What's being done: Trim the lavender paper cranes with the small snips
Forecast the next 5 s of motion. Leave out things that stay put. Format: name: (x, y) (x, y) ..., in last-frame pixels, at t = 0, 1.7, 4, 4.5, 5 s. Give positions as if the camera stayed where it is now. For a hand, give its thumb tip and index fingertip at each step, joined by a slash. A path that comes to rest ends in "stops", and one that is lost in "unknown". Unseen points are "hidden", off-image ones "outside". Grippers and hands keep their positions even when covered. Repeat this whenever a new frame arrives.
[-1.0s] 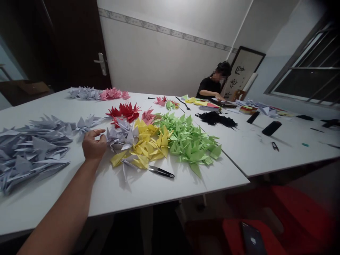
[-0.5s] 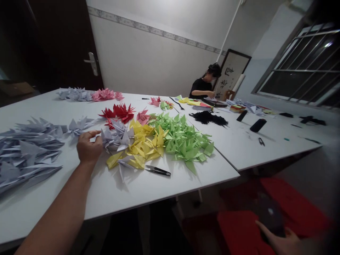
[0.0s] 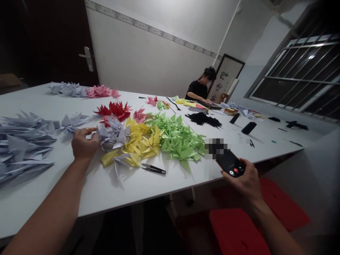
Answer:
small black snips: (153, 169) (153, 169) (152, 172) (155, 171) (134, 131)
lavender paper crane: hidden hidden (47, 155) (114, 126) (116, 138)
left hand: (95, 134)/(96, 129) (98, 134)/(99, 129) (47, 148)/(54, 145) (117, 127)/(115, 125) (116, 134)/(115, 129)
right hand: (223, 170)/(237, 160) (228, 170)/(236, 167) (157, 177)/(155, 168) (155, 169)/(153, 174) (130, 130)/(128, 130)

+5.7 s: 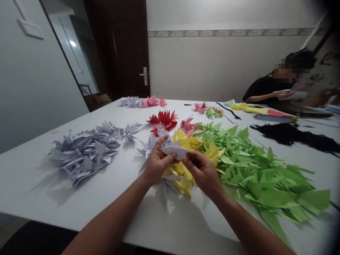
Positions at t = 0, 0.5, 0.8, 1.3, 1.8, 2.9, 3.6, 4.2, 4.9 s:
small black snips: (190, 157) (191, 159) (191, 160) (191, 160) (191, 158) (190, 161) (201, 152) (201, 152) (198, 155)
left hand: (178, 154)/(166, 135) (176, 150)/(163, 133) (176, 151)/(165, 135) (176, 152)/(166, 136) (173, 156)/(172, 142) (172, 157)/(172, 136) (135, 137)/(135, 130) (131, 142)/(133, 134) (147, 135)/(148, 132)
right hand: (183, 159)/(184, 156) (184, 159)/(180, 153) (184, 160)/(180, 154) (185, 160)/(180, 155) (186, 160)/(181, 152) (184, 163)/(180, 156) (193, 153)/(192, 147) (194, 152)/(193, 147) (194, 156)/(192, 147)

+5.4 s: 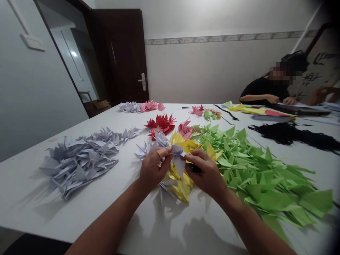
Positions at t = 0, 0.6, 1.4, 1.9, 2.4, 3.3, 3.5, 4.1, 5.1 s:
small black snips: (193, 167) (194, 169) (182, 162) (188, 176) (185, 157) (181, 160) (181, 160) (187, 156) (188, 156)
lavender paper crane: (177, 157) (177, 158) (173, 153) (179, 157) (165, 151) (168, 149) (168, 149) (150, 138) hidden
left hand: (170, 157)/(172, 151) (175, 162)/(175, 155) (169, 159)/(176, 146) (173, 163)/(181, 151) (165, 149)/(163, 143) (170, 154)/(167, 148) (169, 154)/(167, 148) (153, 142)/(141, 131) (122, 152)/(122, 147)
right hand: (188, 164)/(181, 159) (188, 166)/(180, 159) (179, 164)/(181, 175) (178, 162)/(184, 174) (184, 162)/(179, 159) (180, 165)/(174, 157) (181, 165)/(174, 158) (184, 160)/(180, 154) (185, 161)/(182, 153)

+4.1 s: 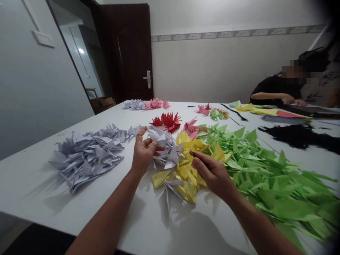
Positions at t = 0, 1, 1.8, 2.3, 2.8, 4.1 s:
small black snips: (195, 157) (196, 157) (198, 158) (197, 158) (192, 163) (201, 163)
lavender paper crane: hidden hidden hidden (140, 134) (178, 154) (183, 156)
left hand: (161, 140)/(148, 128) (128, 150)/(127, 144) (128, 149)/(127, 145) (142, 136)/(140, 131) (174, 159)/(177, 161) (183, 162)/(186, 156)
right hand: (193, 160)/(187, 154) (193, 162)/(190, 153) (193, 161)/(190, 153) (193, 161)/(189, 153) (191, 166)/(183, 157) (194, 164)/(195, 159)

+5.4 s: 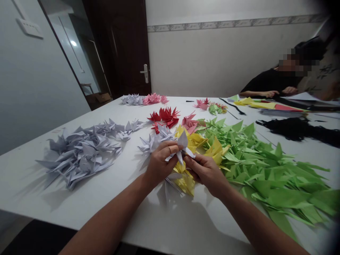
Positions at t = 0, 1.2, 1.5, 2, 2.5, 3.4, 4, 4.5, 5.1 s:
small black snips: (190, 166) (188, 156) (188, 156) (190, 157) (192, 155) (191, 156) (191, 157) (191, 158) (190, 155)
lavender paper crane: (182, 147) (174, 147) (175, 148) (168, 141) (154, 132) hidden hidden hidden hidden
lavender paper crane: hidden hidden hidden hidden hidden hidden hidden (124, 130) (170, 145)
left hand: (176, 153)/(183, 149) (176, 149)/(175, 147) (179, 148)/(175, 149) (168, 139)/(165, 140) (157, 137)/(150, 131) (130, 144)/(130, 137) (126, 141)/(126, 138) (121, 129)/(122, 126) (167, 146)/(167, 147)
right hand: (184, 157)/(189, 168) (185, 160)/(181, 161) (185, 160)/(182, 164) (185, 161)/(183, 161) (186, 158)/(184, 156) (185, 161)/(183, 159) stops

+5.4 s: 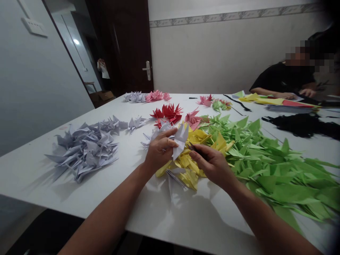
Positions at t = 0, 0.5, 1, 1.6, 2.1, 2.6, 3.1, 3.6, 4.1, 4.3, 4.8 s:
lavender paper crane: (180, 140) (183, 142) (185, 144) (186, 146) (186, 146) (174, 136) (179, 138) (179, 138) (179, 138) (179, 138) (162, 125)
left hand: (174, 146)/(177, 148) (177, 149)/(180, 152) (176, 146)/(186, 144) (178, 148)/(187, 146) (178, 149)/(187, 146) (177, 137)/(172, 140) (181, 141)/(175, 142) (182, 143)/(176, 141) (183, 143)/(176, 142) (183, 143)/(176, 142) (165, 131)/(154, 122)
right hand: (190, 153)/(187, 153) (191, 151)/(188, 151) (191, 153)/(189, 151) (191, 152)/(191, 155) (191, 152)/(191, 155) (191, 153)/(189, 155) (187, 156)/(186, 160) (188, 155)/(187, 160) (188, 155)/(186, 160) (188, 155)/(185, 158) (190, 153)/(188, 155)

